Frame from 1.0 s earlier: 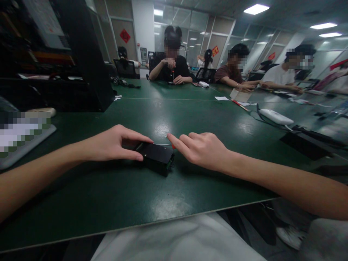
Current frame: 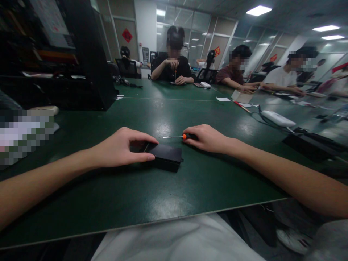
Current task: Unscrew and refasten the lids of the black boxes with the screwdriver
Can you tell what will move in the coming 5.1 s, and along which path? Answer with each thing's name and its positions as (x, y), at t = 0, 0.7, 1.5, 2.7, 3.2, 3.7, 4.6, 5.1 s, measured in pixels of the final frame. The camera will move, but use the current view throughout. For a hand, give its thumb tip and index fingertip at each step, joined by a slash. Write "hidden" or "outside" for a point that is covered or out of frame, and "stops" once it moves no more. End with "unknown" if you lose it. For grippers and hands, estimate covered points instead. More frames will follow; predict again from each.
black box with circuit board: (163, 158) (161, 157) (160, 158) (160, 158) (172, 154) (270, 109) (269, 126) (269, 126)
flat black box lid: (164, 152) (156, 122) (157, 122) (155, 122) (156, 122) (159, 130) (166, 145) (167, 146)
left hand: (154, 158)/(158, 144) (148, 120)/(157, 135) (150, 121)/(158, 134) (150, 121)/(159, 133) (151, 125)/(156, 129) (151, 133)/(156, 121) (158, 141)/(167, 134) (161, 142)/(168, 134)
right hand: (185, 141)/(183, 138) (179, 167)/(172, 143) (178, 173)/(165, 154) (170, 176)/(155, 156) (186, 160)/(172, 147) (270, 111)/(274, 105) (190, 148)/(179, 132) (184, 153)/(174, 143)

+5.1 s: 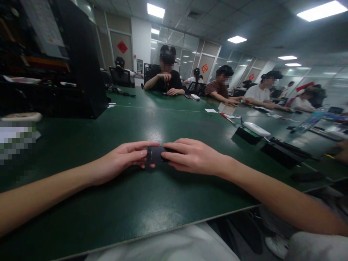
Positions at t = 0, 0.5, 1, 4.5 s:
flat black box lid: (157, 155) (251, 125) (251, 130) hidden
black box with circuit board: (278, 156) (278, 156) (278, 156) (227, 152)
left hand: (151, 151)/(159, 144) (151, 151)/(158, 146) (151, 151)/(158, 146) (150, 154)/(149, 170)
right hand: (174, 162)/(164, 153) (249, 126)/(252, 126) (248, 130)/(251, 131) (236, 161)/(241, 158)

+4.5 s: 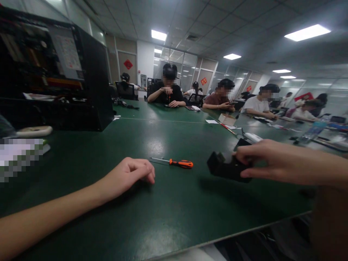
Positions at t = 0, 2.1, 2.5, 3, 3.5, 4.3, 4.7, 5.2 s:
orange and black screwdriver: (176, 163) (176, 163) (175, 162) (171, 171) (191, 148) (185, 145) (183, 145) (184, 142)
black box with circuit board: (229, 167) (161, 187) stops
flat black box lid: (231, 158) (163, 180) stops
left hand: (154, 168)/(153, 184) (156, 191)/(171, 174) stops

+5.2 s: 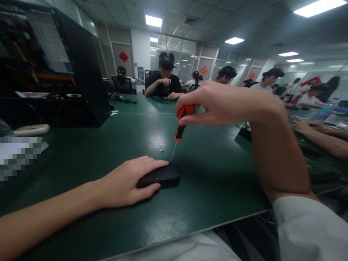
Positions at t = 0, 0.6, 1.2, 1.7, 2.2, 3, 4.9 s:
orange and black screwdriver: (180, 132) (184, 130) (182, 130) (178, 135) (177, 137) (170, 151) hidden
black box with circuit board: (160, 178) (160, 178) (160, 178) (160, 178) (160, 178) (160, 178) (150, 174)
flat black box lid: (160, 173) (160, 173) (161, 172) (160, 172) (160, 172) (160, 172) (151, 167)
left hand: (157, 184)/(169, 165) (157, 184)/(169, 165) (157, 184)/(169, 165) (157, 184)/(168, 165) (157, 184)/(168, 165) (156, 184)/(167, 165) (155, 173)/(158, 163)
right hand: (181, 123)/(178, 118) (184, 122)/(184, 120) (183, 123)/(182, 119) (181, 135)/(170, 131) (179, 138)/(168, 138) (171, 153)/(169, 155) unknown

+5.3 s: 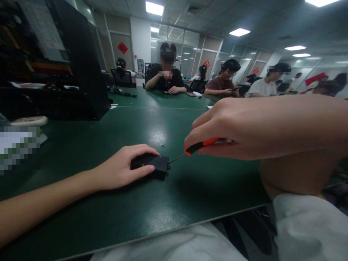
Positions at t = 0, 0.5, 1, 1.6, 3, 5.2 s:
orange and black screwdriver: (196, 147) (197, 144) (195, 148) (185, 154) (173, 154) (181, 178)
black box with circuit board: (151, 168) (151, 168) (152, 167) (153, 166) (155, 168) (255, 136)
flat black box lid: (152, 161) (152, 161) (153, 161) (153, 160) (155, 161) (169, 169)
left hand: (156, 167)/(159, 158) (156, 167)/(159, 158) (157, 166)/(158, 157) (157, 165)/(159, 155) (150, 169)/(154, 155) (160, 165)/(168, 170)
right hand: (199, 154)/(195, 152) (192, 142)/(192, 145) (195, 150)/(191, 149) (184, 160)/(186, 156) (174, 160)/(170, 155) (255, 137)/(250, 135)

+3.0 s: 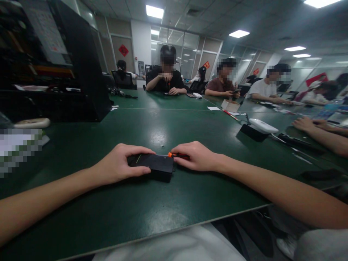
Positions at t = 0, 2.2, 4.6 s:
orange and black screwdriver: (173, 155) (181, 179) (181, 179)
black box with circuit board: (156, 169) (255, 137) (261, 141)
flat black box lid: (156, 162) (169, 169) (165, 166)
left hand: (151, 169)/(155, 156) (160, 165)/(168, 170) (28, 141)/(6, 125)
right hand: (174, 161)/(170, 156) (255, 137)/(250, 135) (169, 160)/(163, 163)

